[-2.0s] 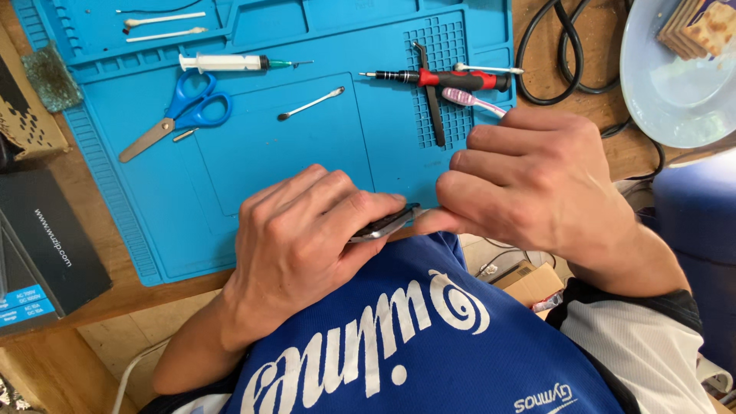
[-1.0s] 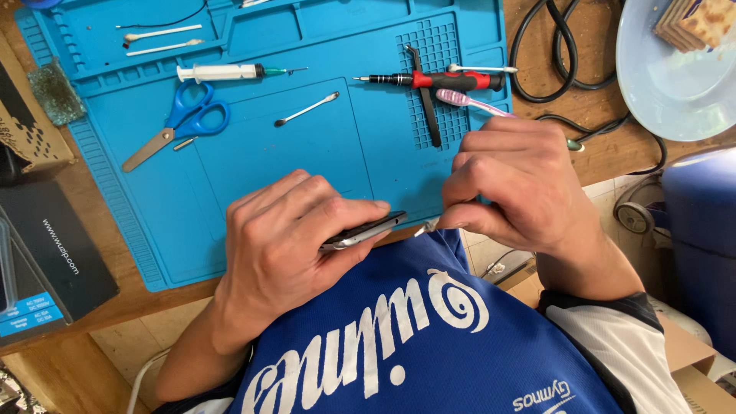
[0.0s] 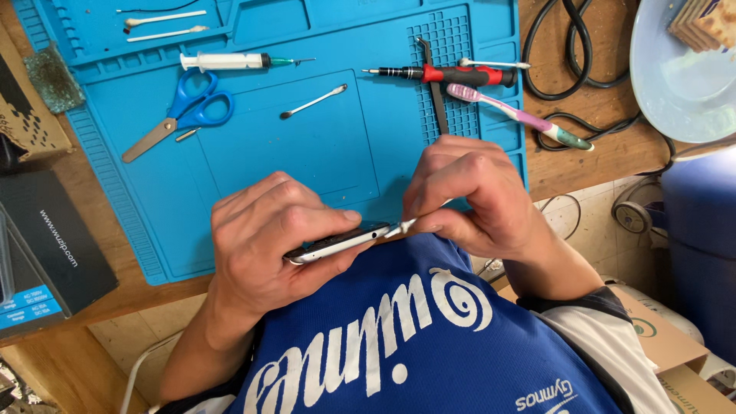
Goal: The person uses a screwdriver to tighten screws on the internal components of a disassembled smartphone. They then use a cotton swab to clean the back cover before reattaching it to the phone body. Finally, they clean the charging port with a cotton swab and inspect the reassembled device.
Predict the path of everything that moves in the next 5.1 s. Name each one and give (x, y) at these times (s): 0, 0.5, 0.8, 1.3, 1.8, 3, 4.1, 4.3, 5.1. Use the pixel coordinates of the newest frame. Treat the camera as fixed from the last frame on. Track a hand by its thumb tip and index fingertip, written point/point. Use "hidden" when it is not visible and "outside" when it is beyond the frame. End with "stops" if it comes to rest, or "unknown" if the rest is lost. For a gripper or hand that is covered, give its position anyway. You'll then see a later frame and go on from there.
silver smartphone with black screen: (339, 241) (228, 210) (183, 190) (297, 219) (335, 244) (341, 243) (299, 283) (289, 289) (292, 298)
white cotton swab: (414, 220) (419, 186) (385, 197) (385, 208) (397, 222) (371, 238) (344, 173) stops
left hand: (368, 240)/(352, 217) (253, 204)/(221, 196) (76, 165)/(120, 141) (171, 201)/(39, 137) (334, 248)/(331, 226) (342, 246)/(336, 222) (304, 289)/(297, 267) (298, 296)/(289, 274) (295, 307)/(293, 278)
right hand: (420, 223)/(420, 204) (422, 194)/(419, 181) (353, 274)/(354, 199) (318, 238)/(345, 221) (402, 237)/(408, 231) (381, 242)/(388, 242) (241, 33)/outside outside outside

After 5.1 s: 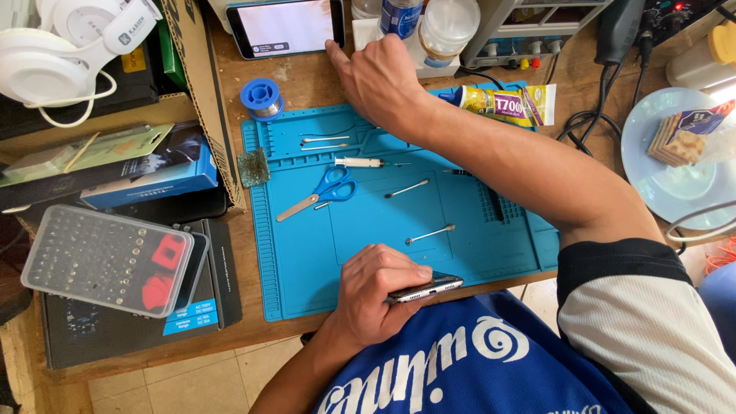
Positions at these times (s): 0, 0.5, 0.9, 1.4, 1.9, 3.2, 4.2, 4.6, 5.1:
silver smartphone with black screen: (425, 287) (427, 288) (424, 285) (426, 284) (421, 279) (407, 232) (406, 213) (421, 247) (430, 238)
left hand: (429, 294)/(426, 274) (430, 293)/(425, 275) (428, 290)/(424, 273) (428, 289)/(424, 272) (423, 284)/(421, 267) (393, 254)/(377, 248) (408, 254)/(408, 242) (399, 269)/(403, 252) (420, 252)/(411, 236)
right hand: (353, 67)/(329, 34) (344, 73)/(323, 38) (325, 58)/(292, 23) (331, 95)/(321, 73) (397, 207)/(416, 208) (415, 241)/(416, 232) (425, 245)/(433, 273) (472, 261)/(473, 275) (435, 242)/(434, 225)

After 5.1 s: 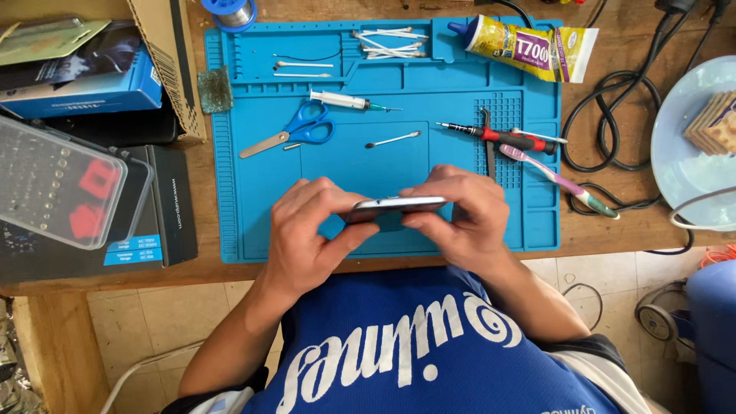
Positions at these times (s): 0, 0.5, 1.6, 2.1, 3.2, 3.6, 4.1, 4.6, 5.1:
silver smartphone with black screen: (393, 208) (384, 189) (404, 185) (393, 180) (368, 218) (359, 232) (349, 215) (345, 196) (350, 195)
left hand: (379, 223)/(373, 203) (363, 215)/(351, 216) (379, 246)/(348, 245) (363, 251)/(355, 243) (352, 249)/(357, 225) (342, 243)/(347, 212) (334, 229)/(337, 199) (250, 211)/(283, 191) (301, 201)/(298, 190)
right hand: (399, 214)/(401, 194) (375, 213)/(379, 204) (389, 222)/(382, 211) (377, 228)/(398, 238) (432, 211)/(371, 224) (364, 232)/(358, 205) (365, 211)/(360, 192) (378, 195)/(384, 179) (393, 207)/(400, 187)

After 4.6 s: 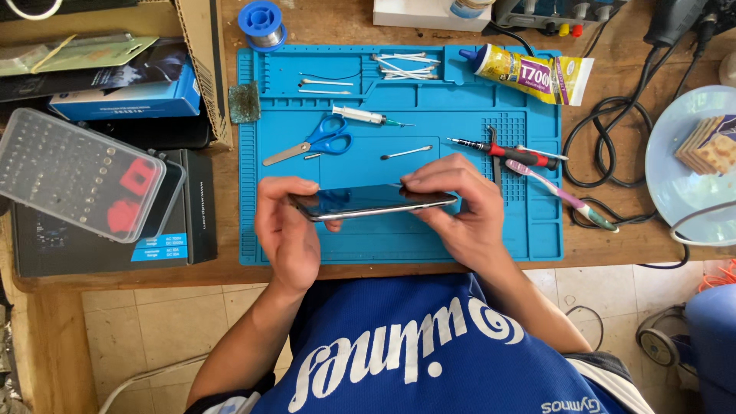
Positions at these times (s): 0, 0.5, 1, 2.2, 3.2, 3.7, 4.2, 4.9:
silver smartphone with black screen: (374, 201) (375, 202) (418, 182) (431, 186) (419, 189) (435, 214) (438, 228) (418, 224)
left hand: (290, 210)/(317, 195) (331, 205)/(326, 196) (343, 153)/(351, 125) (342, 36)/outside (372, 173)/(396, 168) (407, 207)/(415, 193) (425, 224)/(427, 212) (399, 231)/(406, 220)
right hand: (402, 202)/(408, 188) (415, 214)/(421, 196) (439, 193)/(446, 190) (450, 204)/(457, 198) (455, 186)/(453, 156) (438, 230)/(445, 205) (428, 236)/(429, 219) (449, 251)/(464, 235)

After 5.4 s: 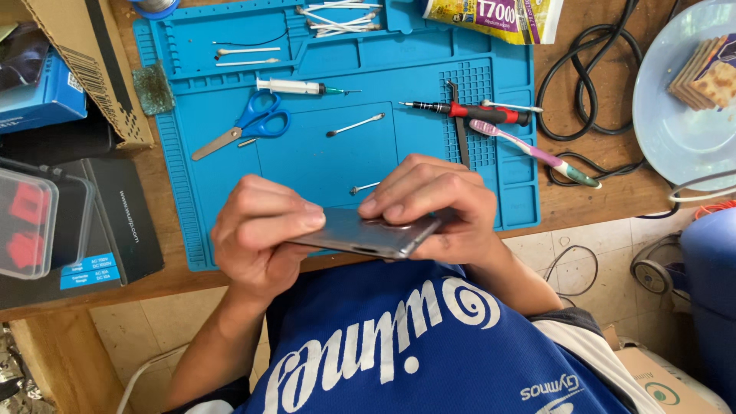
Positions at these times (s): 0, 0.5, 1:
silver smartphone with black screen: (362, 232) (370, 218) (303, 206)
left hand: (322, 245)/(321, 224) (358, 229)/(356, 200) (280, 217)/(261, 217)
right hand: (384, 251)/(387, 220) (372, 221)/(369, 201) (349, 222)/(364, 219)

